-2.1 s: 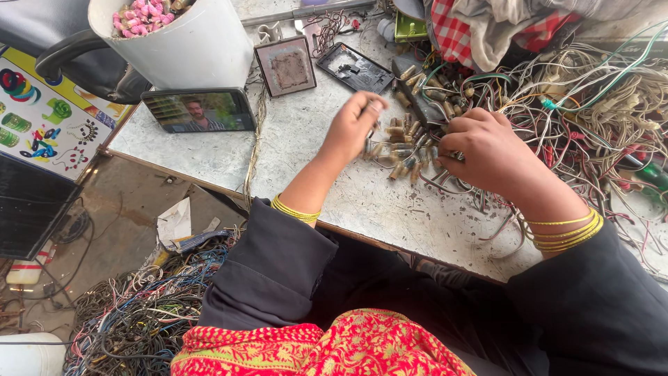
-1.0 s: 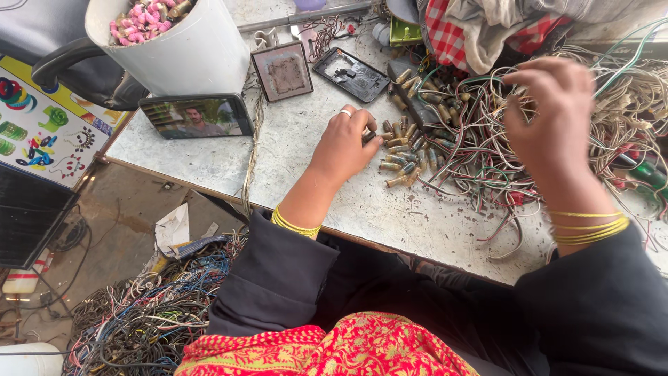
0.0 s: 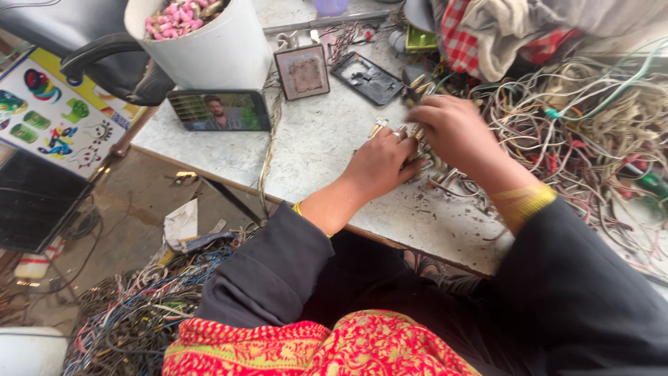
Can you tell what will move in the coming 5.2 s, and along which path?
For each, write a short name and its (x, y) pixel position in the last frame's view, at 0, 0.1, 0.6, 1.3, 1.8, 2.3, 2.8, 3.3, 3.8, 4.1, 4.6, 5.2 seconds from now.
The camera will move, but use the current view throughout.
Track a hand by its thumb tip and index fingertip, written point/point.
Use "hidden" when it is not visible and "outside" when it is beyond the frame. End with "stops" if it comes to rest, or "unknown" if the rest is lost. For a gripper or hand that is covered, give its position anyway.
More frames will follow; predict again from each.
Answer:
handful of small brownish bulbs: (420, 149) (423, 152) (426, 147) outside (200, 5) hidden hidden hidden hidden hidden hidden hidden
handful of small brownish bulbs: hidden hidden hidden (423, 154) (423, 154) (423, 154) (423, 169) hidden hidden hidden hidden (405, 188)
left hand: (423, 165)/(408, 152) (425, 165)/(411, 154) (434, 168)/(419, 155) outside (336, 69)/(330, 50) (363, 175)/(371, 156) (317, 135)/(331, 129) (327, 151)/(310, 130) (328, 114)/(334, 119) (380, 150)/(379, 144) (381, 152)/(377, 147) (399, 187)/(397, 166)
right hand: (417, 125)/(409, 121) (399, 122)/(387, 117) (403, 100)/(402, 86) (492, 115)/(489, 103) (448, 151)/(445, 137) (465, 199)/(470, 185) (405, 197)/(406, 156) (414, 185)/(421, 174) (415, 175)/(425, 174) (404, 188)/(415, 159) (403, 188)/(421, 183) (410, 188)/(426, 188)

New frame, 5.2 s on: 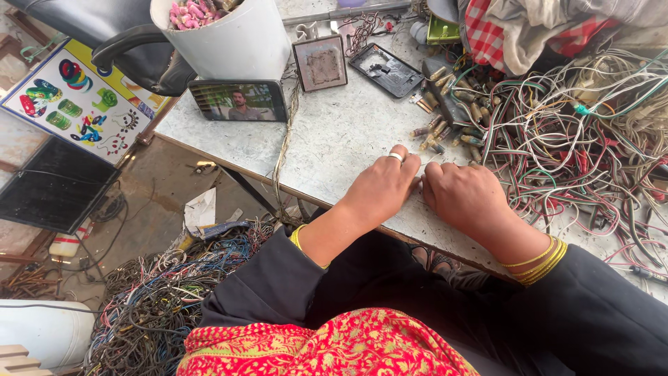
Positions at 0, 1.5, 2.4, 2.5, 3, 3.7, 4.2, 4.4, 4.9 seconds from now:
handful of small brownish bulbs: (420, 183) (438, 188) hidden hidden hidden hidden hidden hidden hidden
handful of small brownish bulbs: hidden hidden hidden hidden hidden (430, 134) (430, 126) (418, 107) (403, 87)
dark grey rectangular block: (447, 99) (447, 99) (447, 99) (447, 99) (447, 99) (447, 99) (447, 99) (441, 95) (440, 87)
left hand: (414, 182)/(412, 161) (421, 159)/(439, 160) unknown
right hand: (425, 183)/(442, 183) (427, 173)/(447, 166) (458, 148)/(457, 138) (456, 149)/(456, 139) (469, 152)/(472, 144) (513, 169)/(504, 159) (488, 129)/(492, 123) (459, 105)/(452, 93) (457, 101)/(448, 93)

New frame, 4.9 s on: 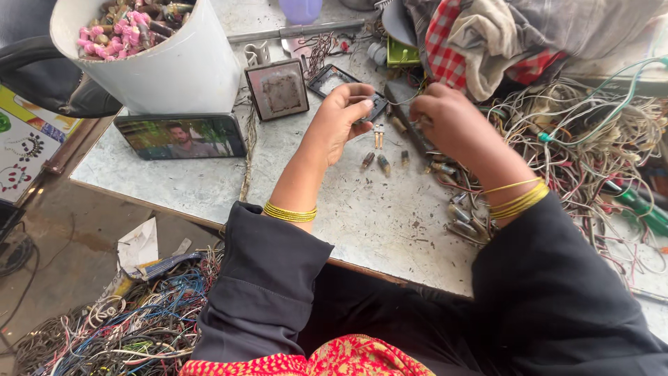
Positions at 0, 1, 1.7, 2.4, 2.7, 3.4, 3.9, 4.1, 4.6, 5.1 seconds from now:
handful of small brownish bulbs: (365, 111) (353, 107) (344, 146) (368, 167) (244, 44) hidden hidden hidden hidden hidden
tangle of white and red wires: (543, 157) (543, 157) (543, 157) (543, 157) (556, 147) (548, 160) stops
left hand: (368, 102)/(369, 93) (354, 86)/(367, 75) (334, 135)/(335, 124) (341, 139)/(359, 135) (210, 16)/(239, 20) (395, 88)/(405, 78) (407, 127)/(420, 110) (403, 106)/(421, 92) (423, 135)/(428, 119) (422, 134)/(423, 118)
right hand: (422, 124)/(413, 117) (397, 169)/(385, 156) (373, 158)/(386, 147) (413, 118)/(414, 111) (477, 104)/(487, 105) (459, 134)/(447, 107) (469, 152)/(453, 117) (471, 144)/(471, 120) (443, 162)/(444, 134) (462, 154)/(459, 134)

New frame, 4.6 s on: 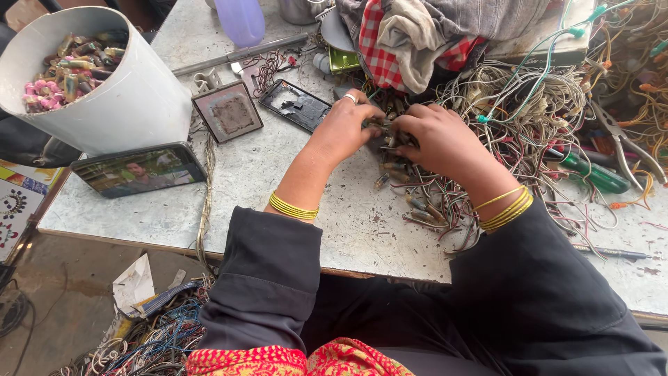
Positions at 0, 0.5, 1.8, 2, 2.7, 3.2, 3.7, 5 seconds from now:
handful of small brownish bulbs: (386, 131) (388, 132) (322, 130) (317, 154) (273, 157) (302, 174) (327, 190) (78, 70)
left hand: (378, 132)/(380, 116) (376, 131)/(375, 116) (311, 106)/(327, 114) (302, 135)/(316, 144) (281, 145)/(284, 145) (235, 173)/(236, 158) (306, 169)/(319, 168) unknown
right hand: (399, 155)/(395, 128) (413, 144)/(407, 126) (372, 203)/(365, 175) (371, 204)/(354, 184) (377, 178)/(366, 164) (357, 185)/(336, 175) (366, 178)/(355, 166) (409, 154)/(405, 146)

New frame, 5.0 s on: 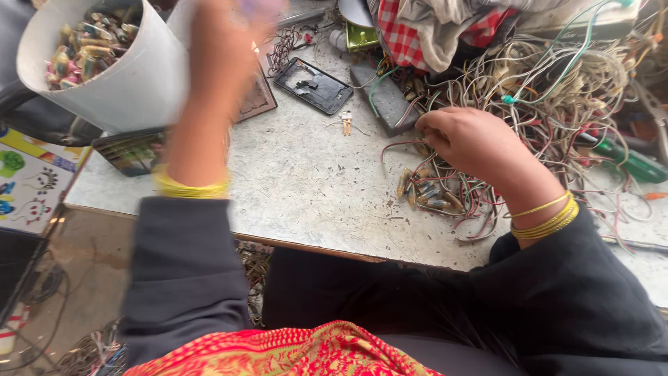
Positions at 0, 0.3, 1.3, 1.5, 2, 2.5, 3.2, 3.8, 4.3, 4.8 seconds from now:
handful of small brownish bulbs: hidden hidden hidden hidden hidden hidden hidden (478, 78) (463, 111) (452, 122)
tangle of white and red wires: (508, 123) (520, 110) (513, 127) (527, 117) (522, 123) (522, 123) (522, 123) (535, 117) (526, 125) (526, 125)
right hand: (428, 137)/(424, 129) (444, 140)/(452, 132) (513, 99)/(525, 83) (455, 127)/(460, 108) (432, 154)/(435, 142) (428, 163)/(430, 149) (420, 152)/(429, 146) (466, 82)/(477, 58) (460, 92)/(448, 88) (460, 82)/(443, 74)

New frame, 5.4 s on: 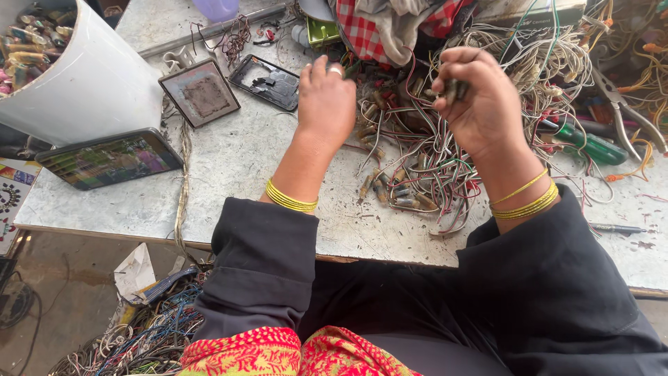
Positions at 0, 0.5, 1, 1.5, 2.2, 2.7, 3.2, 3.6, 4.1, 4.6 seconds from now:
handful of small brownish bulbs: (453, 90) (419, 112) (436, 100) (426, 106) (429, 108) (443, 93) (393, 145) (378, 155) (391, 136) (420, 163)
left hand: (345, 98)/(342, 93) (371, 110)/(356, 101) (373, 111)/(374, 99) (373, 95)/(378, 92) (393, 76)/(392, 71) (373, 121)/(370, 109) (369, 133)/(375, 104) (368, 103)/(367, 69) (314, 114)/(302, 78) (311, 139)/(303, 95)
right hand: (458, 67)/(449, 52) (408, 92)/(397, 80) (425, 86)/(413, 74) (417, 88)/(412, 84) (425, 77)/(414, 79) (440, 69)/(444, 65) (387, 157)/(384, 143) (377, 169)/(369, 148) (389, 150)/(382, 130) (412, 181)/(403, 166)

